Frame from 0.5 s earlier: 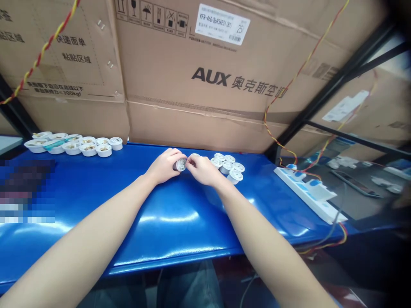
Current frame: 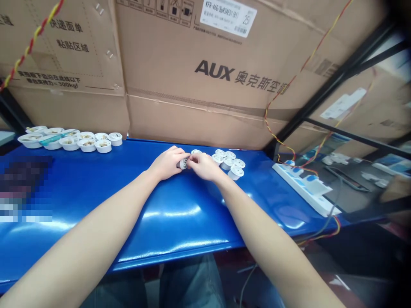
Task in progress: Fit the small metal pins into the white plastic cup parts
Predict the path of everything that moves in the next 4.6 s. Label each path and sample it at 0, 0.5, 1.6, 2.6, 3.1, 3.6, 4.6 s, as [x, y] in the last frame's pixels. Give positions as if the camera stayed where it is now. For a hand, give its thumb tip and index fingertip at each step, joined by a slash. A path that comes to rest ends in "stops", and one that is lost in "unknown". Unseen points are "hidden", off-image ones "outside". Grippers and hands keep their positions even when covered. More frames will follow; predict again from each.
white plastic cup part: [184, 163] [182, 158] [163, 158] [164, 161] stops
white plastic cup part: [196, 153] hidden [179, 156] [179, 161] stops
left hand: [183, 165]/[191, 158] [185, 164]/[188, 152] [168, 169]/[169, 153] [170, 169]/[170, 159] [168, 168]/[169, 154] [168, 168]/[168, 158] [162, 161]/[172, 161]
right hand: [189, 162]/[189, 168] [190, 151]/[189, 158] [173, 165]/[174, 154] [175, 170]/[174, 157] [177, 170]/[176, 158] [176, 171]/[175, 160] [182, 163]/[171, 159]

